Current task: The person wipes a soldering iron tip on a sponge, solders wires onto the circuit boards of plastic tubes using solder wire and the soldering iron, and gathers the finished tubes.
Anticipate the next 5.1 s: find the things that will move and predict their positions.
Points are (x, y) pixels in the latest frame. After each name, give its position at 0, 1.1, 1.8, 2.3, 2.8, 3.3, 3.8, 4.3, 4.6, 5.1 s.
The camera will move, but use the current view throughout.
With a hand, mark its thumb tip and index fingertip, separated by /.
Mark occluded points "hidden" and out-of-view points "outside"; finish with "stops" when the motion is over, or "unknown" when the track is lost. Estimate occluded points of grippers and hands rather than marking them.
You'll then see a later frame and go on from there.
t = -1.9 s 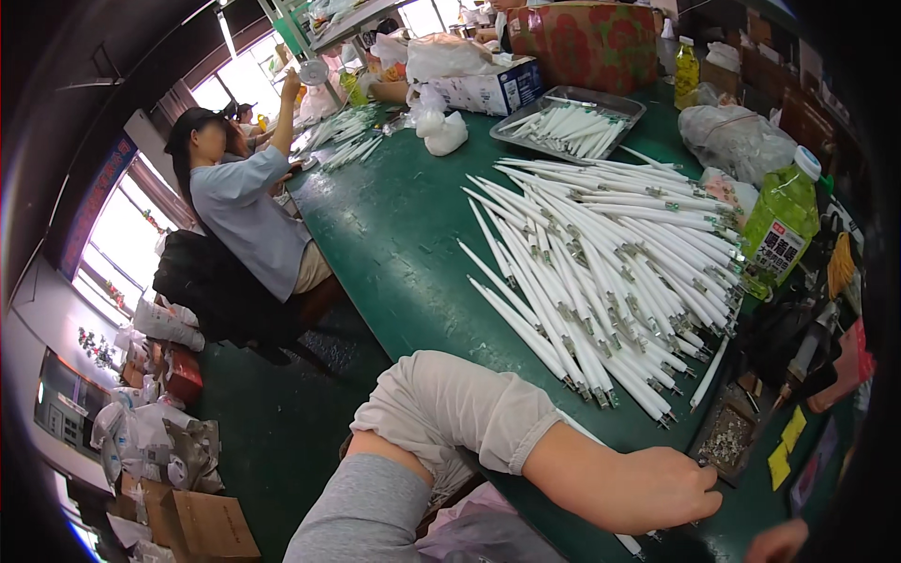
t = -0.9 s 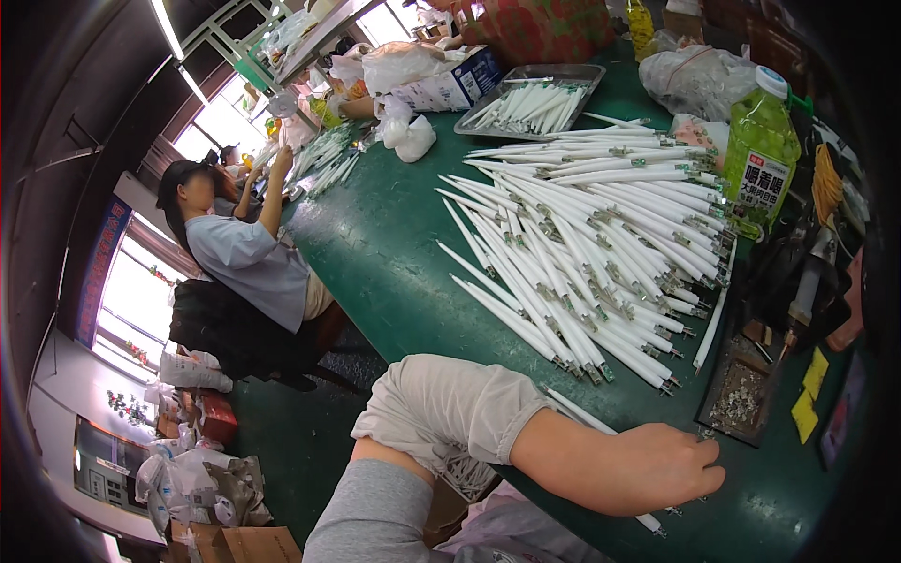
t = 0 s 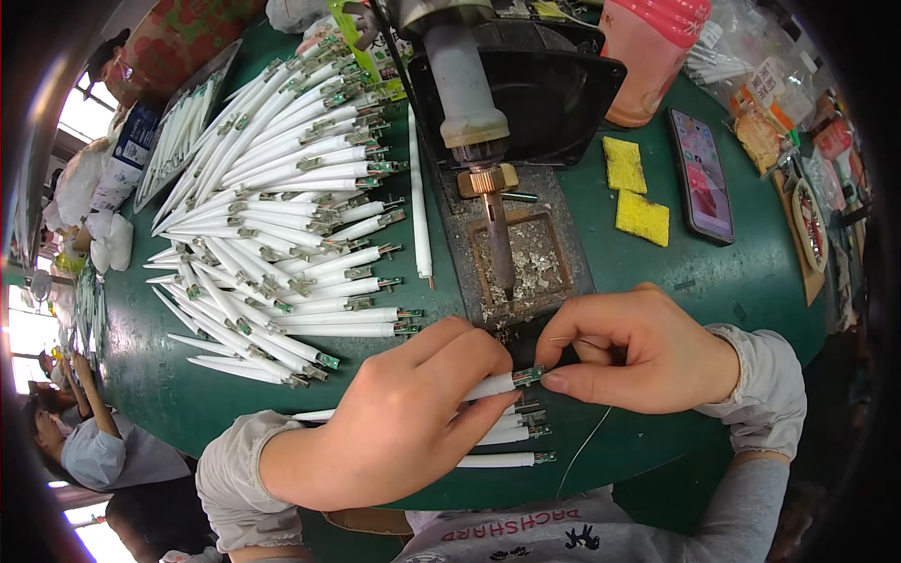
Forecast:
white plastic tube with circuit board: (479, 388) (457, 353) (450, 347) (453, 349) (448, 346) (443, 350) (441, 341) (449, 345) (447, 345) (446, 355)
thin solder wire: (602, 419) (589, 391) (562, 399) (594, 393) (563, 390) (555, 388) (547, 385) (544, 387) (541, 386) (569, 396)
left hand: (499, 394)/(500, 368) (490, 357)/(483, 344) (482, 343)/(476, 332) (481, 348)/(474, 330) (477, 338)/(474, 323) (476, 346)/(476, 325) (490, 329)/(478, 314) (482, 342)/(477, 323) (481, 341)/(477, 321) (478, 353)/(474, 337)
right hand: (563, 385)/(558, 362) (579, 314)/(574, 312) (582, 333)/(560, 342) (582, 321)/(596, 352) (558, 320)/(572, 344) unknown

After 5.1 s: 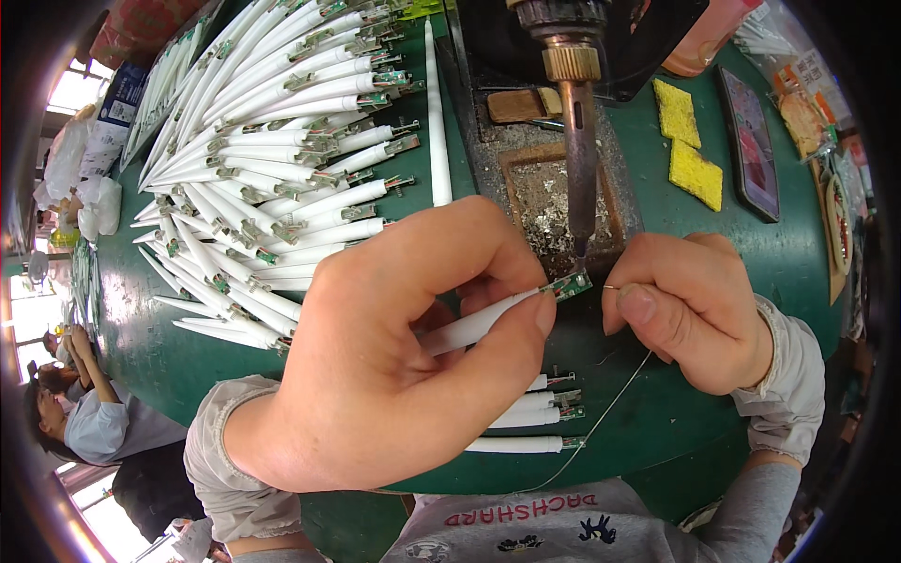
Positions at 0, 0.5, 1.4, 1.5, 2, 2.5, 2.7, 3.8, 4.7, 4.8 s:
white plastic tube with circuit board: (476, 325) (481, 314) (485, 336) (486, 339) (491, 360) (495, 367) (529, 357) (533, 418) (525, 435) (525, 435)
white plastic tube with circuit board: (287, 284) (287, 284) (287, 284) (287, 284) (287, 284) (287, 284) (287, 284) (287, 284) (500, 389) (519, 390)
thin solder wire: (626, 386) (595, 385) (626, 392) (629, 397) (741, 356) (752, 337) (755, 339) (640, 356) (573, 415) (560, 406)
yellow sponge: (695, 175) (695, 175) (695, 175) (695, 175) (695, 175) (704, 171) (709, 166) (576, 223) (705, 177) (705, 177)
small bunch of white tubes: (524, 418) (524, 418) (524, 418) (524, 418) (524, 418) (524, 418) (524, 418) (520, 460) stops
left hand: (518, 324)/(515, 303) (524, 308)/(521, 291) (518, 332)/(519, 312) (518, 337)/(520, 316) (516, 359)/(522, 334) (540, 369)/(539, 342) (529, 384)/(546, 329) (523, 486)/(535, 437) (455, 375)/(478, 357) (488, 395)/(515, 373)
right hand: (635, 300)/(625, 311) (608, 286)/(608, 325) (622, 332)/(620, 341) (624, 340)/(626, 341) (716, 216)/(714, 165) (719, 206)/(722, 170) (720, 191)/(726, 173) (620, 243)/(630, 220) (618, 373)/(616, 343) (603, 384)/(603, 354)

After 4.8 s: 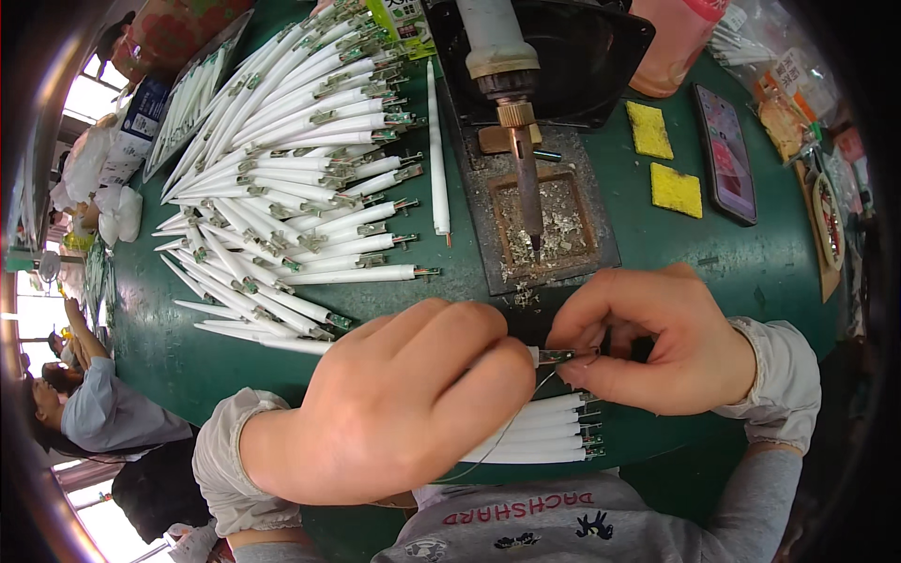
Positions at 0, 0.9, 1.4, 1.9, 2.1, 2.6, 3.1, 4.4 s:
white plastic tube with circuit board: (493, 355) (486, 294) (478, 294) (474, 298) (469, 288) (476, 281) (476, 276) (472, 296)
thin solder wire: (539, 387) (587, 373) (573, 352) (575, 357) (572, 353) (566, 345) (561, 344) (562, 353)
left hand: (477, 380)/(496, 355) (518, 308)/(509, 287) (515, 304)/(501, 275) (512, 310)/(497, 280) (512, 296)/(496, 263) (524, 284)/(504, 257) (516, 279)/(500, 252) (507, 304)/(498, 277)
right hand: (576, 368)/(574, 341) (599, 313)/(612, 310) (590, 285)/(596, 279) (599, 294)/(602, 289) (596, 296)/(596, 288) (586, 285)/(590, 276) (586, 288)/(585, 275) (609, 307)/(603, 301)

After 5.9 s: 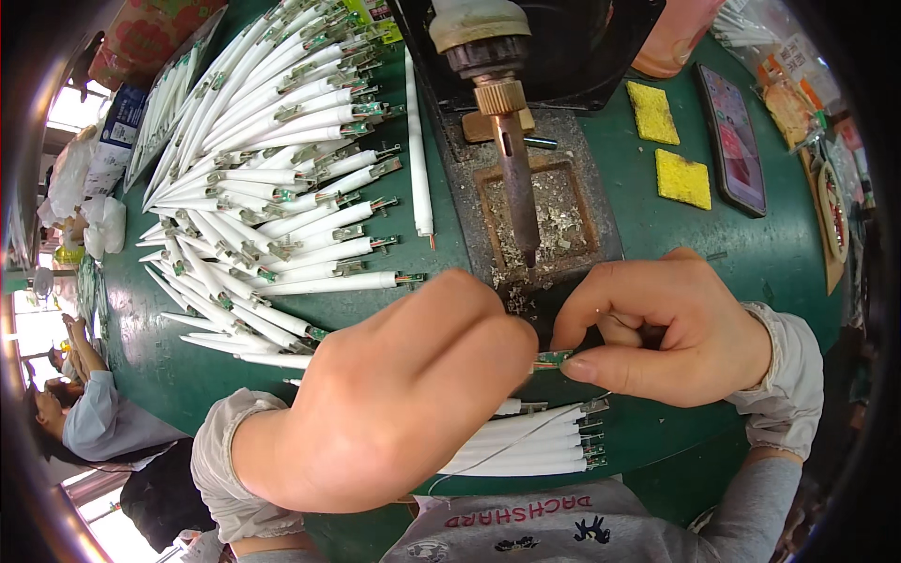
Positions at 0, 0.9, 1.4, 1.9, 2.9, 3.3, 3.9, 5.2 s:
white plastic tube with circuit board: (524, 363) (471, 366) (473, 367) (474, 368) (494, 305) (495, 290) (495, 305) (492, 305)
thin solder wire: (549, 419) (560, 401) (563, 394) (558, 398) (567, 370) (551, 359) (558, 373) (558, 375)
left hand: (485, 368)/(503, 349) (506, 378)/(512, 344) (510, 380)/(517, 343) (506, 379)/(517, 349) (521, 321)/(505, 297) (504, 295)/(496, 285) (505, 317)/(496, 302) (508, 325)/(503, 299)
right hand: (581, 374)/(573, 345) (581, 361)/(576, 332) (577, 357)/(576, 330) (576, 359)/(577, 335) (603, 323)/(621, 316) (590, 299)/(607, 295) (593, 325)/(602, 292) (579, 354)/(596, 318)

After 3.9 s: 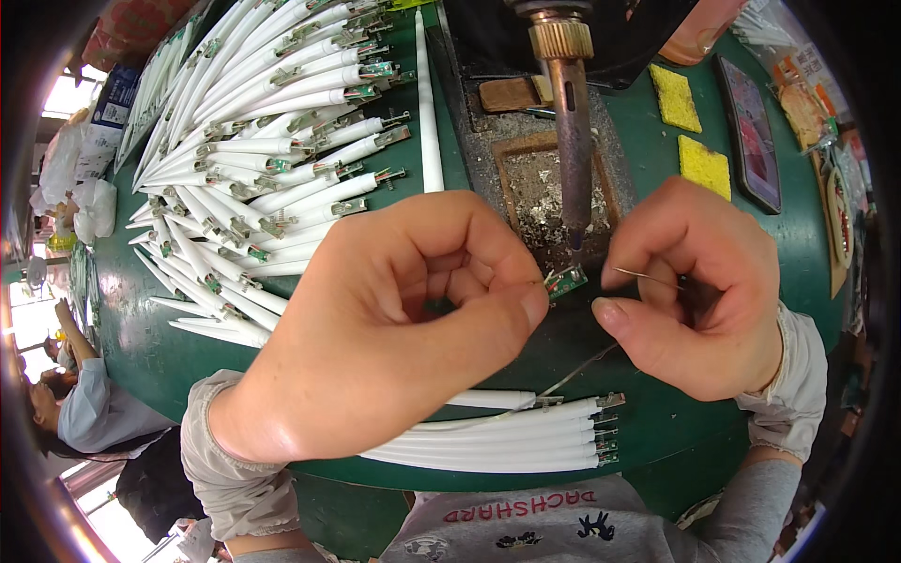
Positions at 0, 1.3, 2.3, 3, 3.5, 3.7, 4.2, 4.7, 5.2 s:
white plastic tube with circuit board: (518, 293) (513, 292) (511, 270) (395, 373) (439, 381) stops
white plastic tube with circuit board: (282, 269) (282, 269) (282, 269) (282, 269) (337, 264) (495, 330) (494, 364) (493, 358) (482, 325)
thin solder wire: (580, 369) (581, 371) (554, 339) (654, 464) (603, 446) (611, 352) (629, 332) (583, 391) (591, 352)
left hand: (529, 307)/(517, 288) (531, 315)/(523, 286) (525, 275)/(513, 268) (513, 372)/(527, 353) (372, 283)/(385, 246) (430, 328)/(442, 304) (519, 378)/(529, 339) (517, 369)/(523, 344) (510, 341)/(506, 312)
right hand: (619, 316)/(630, 281) (605, 348)/(624, 309) (614, 293)/(631, 263) (671, 450)/(670, 435) (617, 422)/(626, 397) (590, 374)/(605, 342) (601, 367)/(602, 336) (595, 357)/(606, 333) (629, 310)/(629, 278)

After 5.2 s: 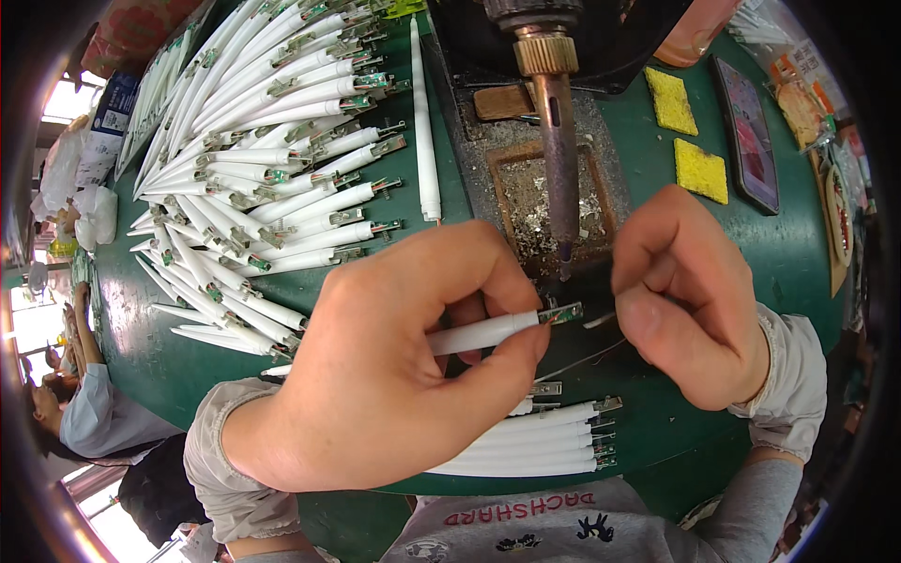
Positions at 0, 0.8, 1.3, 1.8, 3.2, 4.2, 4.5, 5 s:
white plastic tube with circuit board: (479, 334) (480, 292) (498, 279) (521, 274) (469, 287) (427, 418) stops
white plastic tube with circuit board: (318, 239) hidden hidden hidden hidden (310, 240) (483, 282) (480, 369)
thin solder wire: (588, 358) (583, 336) (581, 338) (574, 338) (577, 339) (621, 427) (602, 370) (608, 348)
left hand: (509, 347)/(504, 318) (521, 310)/(496, 264) (531, 301)/(505, 263) (532, 274)/(502, 254) (516, 300)/(496, 262) (343, 240)/(351, 210) (420, 291)/(429, 263) (512, 381)/(518, 345)
right hand: (626, 316)/(626, 284) (635, 290)/(642, 266) (633, 300)/(640, 273) (624, 290)/(636, 261) (644, 287)/(659, 257) (620, 389)/(629, 368) (603, 392)/(614, 362) (598, 370)/(600, 336)

